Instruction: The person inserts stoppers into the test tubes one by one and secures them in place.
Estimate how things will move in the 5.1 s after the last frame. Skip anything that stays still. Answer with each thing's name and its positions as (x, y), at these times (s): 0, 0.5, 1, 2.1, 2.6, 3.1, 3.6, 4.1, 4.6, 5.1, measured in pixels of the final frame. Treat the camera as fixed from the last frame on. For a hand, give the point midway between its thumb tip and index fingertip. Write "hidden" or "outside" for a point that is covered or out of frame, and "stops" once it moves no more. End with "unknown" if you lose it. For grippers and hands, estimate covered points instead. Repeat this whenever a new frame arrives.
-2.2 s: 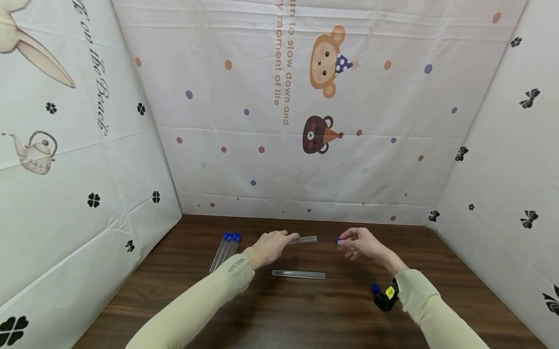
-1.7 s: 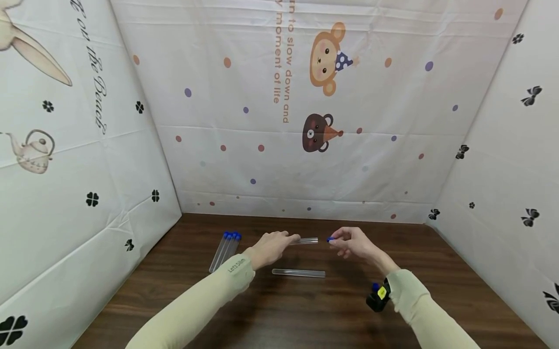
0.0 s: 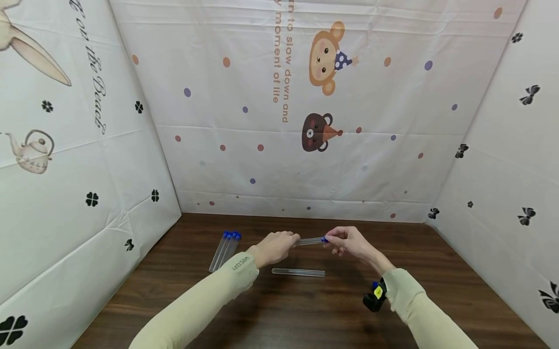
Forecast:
clear test tube: (301, 242) (301, 242) (300, 242) (308, 237) (310, 237) (310, 238) (309, 240) (311, 242) stops
left hand: (295, 249) (298, 245) (298, 246) (300, 244) (302, 243) (303, 246) (303, 246) (307, 250) (307, 253) (309, 254)

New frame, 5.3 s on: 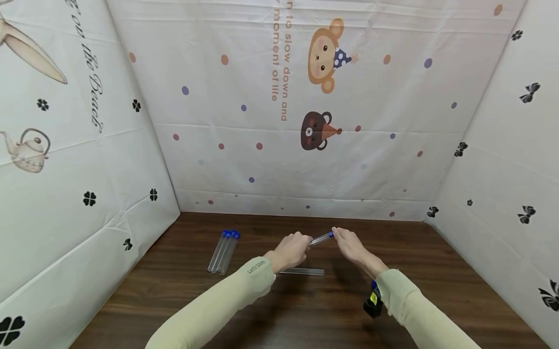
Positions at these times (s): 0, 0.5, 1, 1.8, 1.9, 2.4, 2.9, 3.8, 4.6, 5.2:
clear test tube: (312, 242) (305, 240) (290, 236) (258, 230) (255, 231) (248, 236) (245, 241) (236, 252) stops
blue stopper: (331, 234) (325, 230) (309, 224) (271, 215) (267, 216) (260, 220) (256, 230) (246, 231) (245, 236) hidden
left hand: (307, 253) (303, 250) (286, 247) (254, 241) (251, 242) (247, 245) (241, 247) (240, 251) stops
right hand: (339, 237) (338, 232) (348, 232) (361, 232) (362, 233) (364, 232) (367, 238) (367, 240) stops

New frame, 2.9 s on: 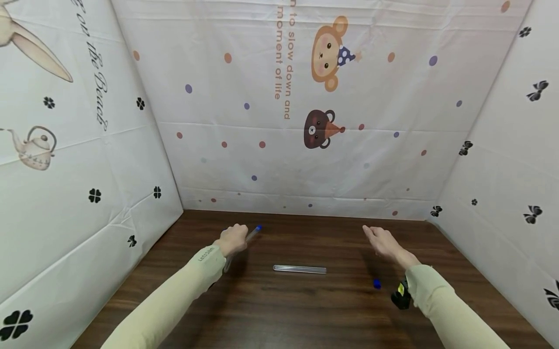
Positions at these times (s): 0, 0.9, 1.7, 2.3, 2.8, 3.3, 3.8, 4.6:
clear test tube: (248, 238) (239, 249) (238, 252) (239, 253) (239, 254) (240, 252) stops
blue stopper: (259, 228) (249, 229) (248, 234) hidden hidden hidden (246, 235) (246, 235)
left hand: (244, 245) (242, 249) (243, 252) (245, 251) (245, 251) (252, 245) (291, 260) (299, 275)
right hand: (370, 237) (370, 239) (370, 241) (370, 243) (370, 245) (368, 248) (365, 249) (373, 273)

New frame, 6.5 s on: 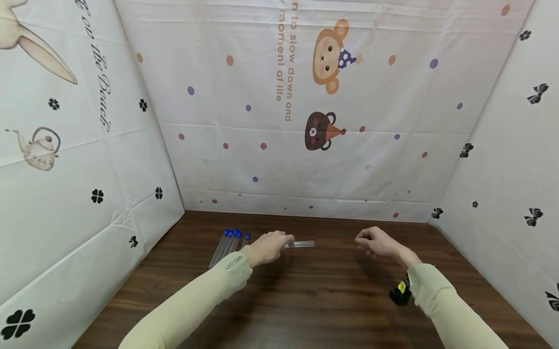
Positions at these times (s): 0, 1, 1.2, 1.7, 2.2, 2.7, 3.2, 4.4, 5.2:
blue stopper: (362, 249) (353, 235) (351, 236) (341, 240) (334, 240) (329, 241) (327, 242) stops
left hand: (289, 247) (288, 245) (289, 244) (294, 244) (296, 244) (299, 245) (301, 246) (296, 251) (295, 249)
right hand: (360, 244) (352, 240) (351, 241) (344, 245) (338, 246) (333, 246) (330, 248) (328, 244) (326, 244)

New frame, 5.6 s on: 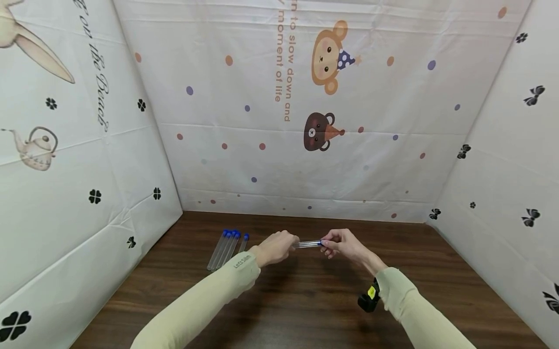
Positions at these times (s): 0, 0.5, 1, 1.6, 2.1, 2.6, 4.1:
right hand: (325, 245) (326, 244) (326, 243) (327, 239) (330, 238) stops

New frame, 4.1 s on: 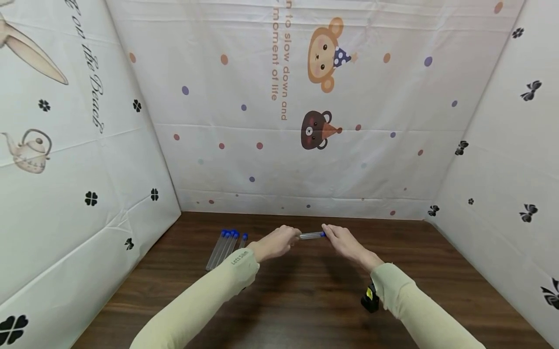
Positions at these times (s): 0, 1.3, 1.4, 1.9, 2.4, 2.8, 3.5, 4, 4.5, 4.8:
clear test tube: (300, 237) (302, 240) (303, 240) (304, 239) (287, 241) (270, 243) (253, 248) (248, 252) stops
blue stopper: (323, 234) (322, 239) (323, 237) (324, 236) (303, 224) (281, 219) (262, 223) (257, 226) (255, 230) (254, 233)
left hand: (299, 242) (300, 249) (300, 250) (302, 248) (290, 246) (275, 247) (258, 250) (254, 251) (253, 254) (252, 256)
right hand: (329, 234) (329, 240) (329, 239) (329, 238) (335, 235) (340, 235) (344, 236) stops

